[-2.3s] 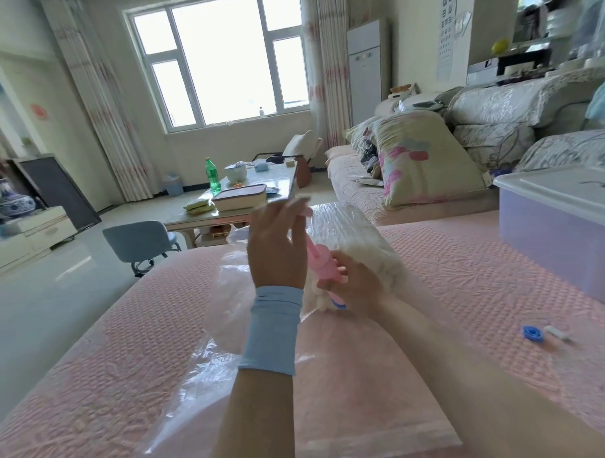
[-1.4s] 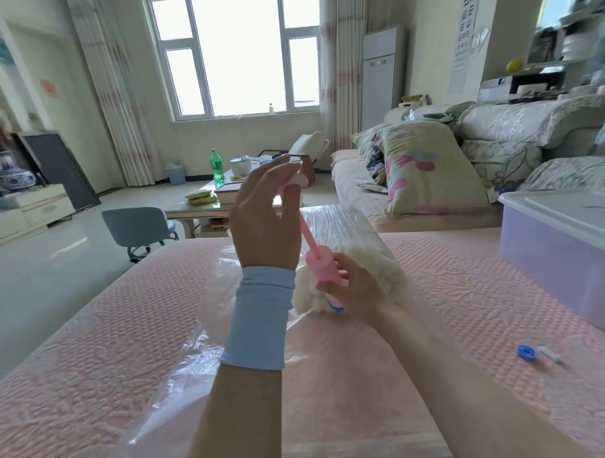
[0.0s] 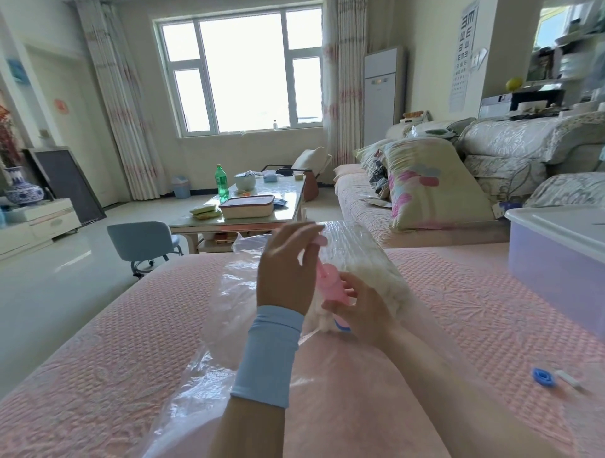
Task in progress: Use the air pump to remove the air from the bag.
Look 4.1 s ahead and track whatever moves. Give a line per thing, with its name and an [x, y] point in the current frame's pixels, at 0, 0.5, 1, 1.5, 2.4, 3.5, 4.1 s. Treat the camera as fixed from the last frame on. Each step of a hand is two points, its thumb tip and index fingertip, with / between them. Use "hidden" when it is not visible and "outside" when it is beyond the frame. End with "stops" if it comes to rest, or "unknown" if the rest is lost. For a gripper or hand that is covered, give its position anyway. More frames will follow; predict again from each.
left hand: [312, 240]/[320, 228] [305, 228]/[315, 219] [306, 235]/[316, 223] [311, 240]/[322, 229] [325, 271]/[335, 262] [327, 255]/[336, 251] [312, 225]/[321, 218]

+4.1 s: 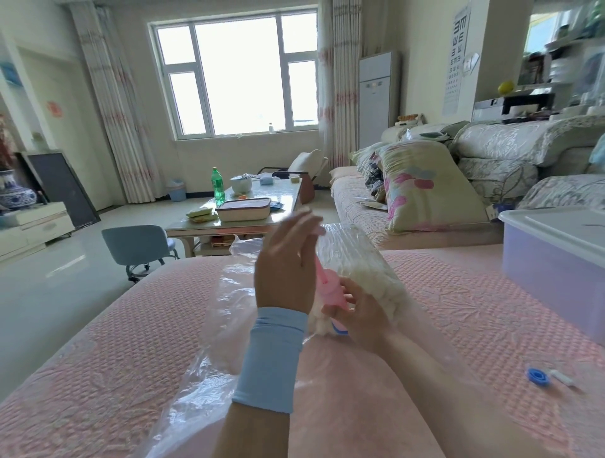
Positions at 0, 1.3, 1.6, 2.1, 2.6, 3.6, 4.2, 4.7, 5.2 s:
pink hand air pump: [329, 286] [333, 289] [342, 284] [358, 284] [373, 287] [365, 288] stops
left hand: [310, 229]/[319, 222] [321, 234]/[327, 222] [352, 289]/[353, 248] [370, 293]/[337, 244] [379, 307]/[375, 277] [376, 307]/[366, 275] [374, 307]/[369, 280] stops
right hand: [322, 310]/[324, 282] [324, 310]/[327, 284] [333, 304]/[332, 280] [354, 283]/[356, 266] [406, 245]/[383, 226] [397, 237]/[376, 216] [380, 279]/[356, 264] [381, 271]/[359, 252] [381, 264]/[362, 248]

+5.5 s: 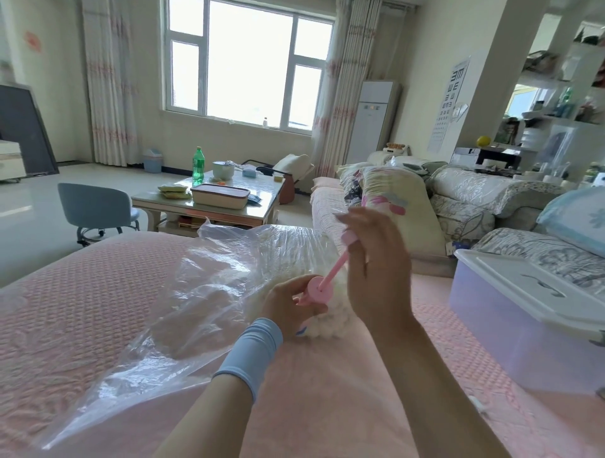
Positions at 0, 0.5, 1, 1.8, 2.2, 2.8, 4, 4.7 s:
left hand: [325, 309]/[325, 279] [325, 310]/[326, 282] [323, 311]/[325, 283] [325, 313]/[328, 290] [327, 315]/[328, 286] [325, 313]/[328, 291] [324, 309]/[327, 293] [323, 311]/[323, 283]
right hand: [359, 233]/[343, 215] [358, 238]/[341, 217] [349, 248]/[332, 233] [330, 291]/[314, 277] [357, 245]/[342, 222] [335, 281]/[320, 257] [326, 289]/[311, 275] [351, 238]/[334, 221]

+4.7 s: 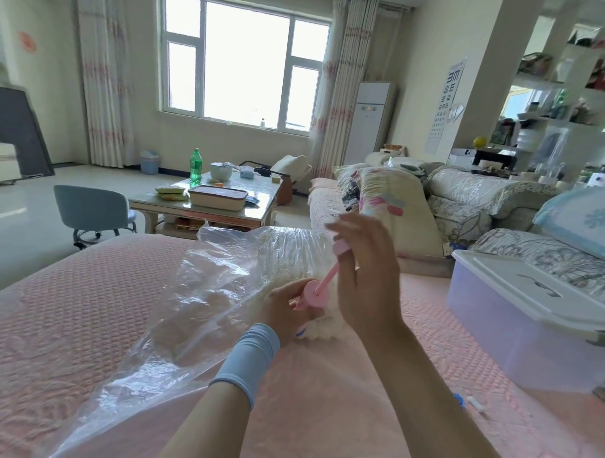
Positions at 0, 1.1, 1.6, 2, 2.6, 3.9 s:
pink hand air pump: [316, 293] [315, 294] [313, 295] [307, 305] [307, 299] [282, 281]
left hand: [322, 313]/[322, 285] [322, 315]/[323, 288] [322, 311]/[324, 289] [323, 315]/[326, 298] [309, 312]/[320, 286] [257, 216]/[268, 204]
right hand: [350, 241]/[333, 224] [348, 242]/[333, 220] [332, 268]/[315, 251] [322, 300]/[306, 284] [317, 297]/[300, 269] [273, 297]/[281, 270]

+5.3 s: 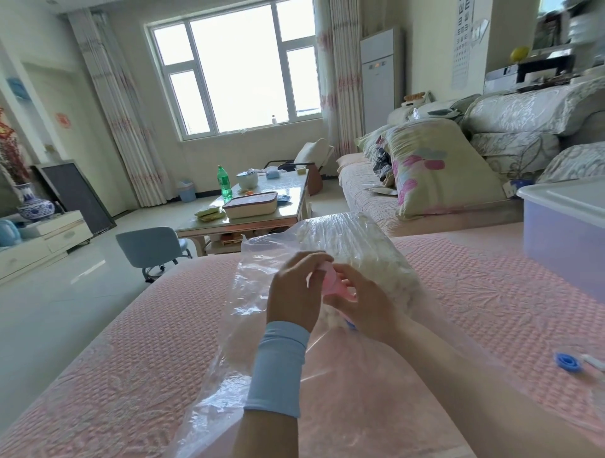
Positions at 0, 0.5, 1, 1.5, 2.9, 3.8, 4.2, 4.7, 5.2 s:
left hand: [317, 268]/[331, 258] [317, 269]/[327, 258] [318, 274]/[328, 265] [313, 276]/[327, 265] [284, 216]/[287, 197] [321, 257]/[329, 245] [315, 263]/[325, 250] [310, 249]/[321, 236] [289, 226]/[298, 208]

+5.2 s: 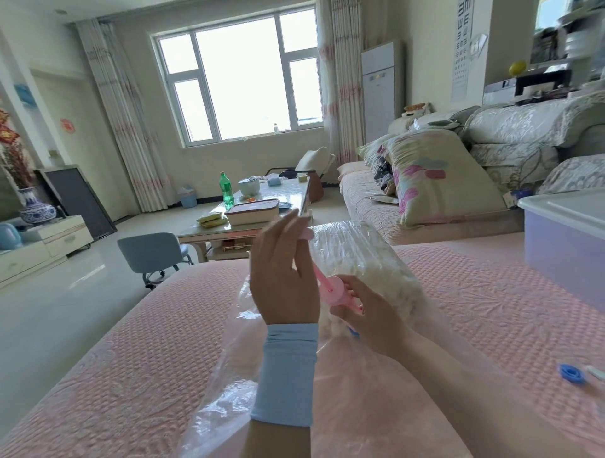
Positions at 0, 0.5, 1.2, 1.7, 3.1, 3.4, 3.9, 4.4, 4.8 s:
left hand: [297, 234]/[305, 217] [289, 224]/[295, 206] [321, 264]/[324, 244] [307, 251]/[312, 237] [312, 253]/[319, 236] [313, 258]/[321, 243] [290, 230]/[295, 212] [290, 223]/[295, 206] [328, 272]/[337, 261]

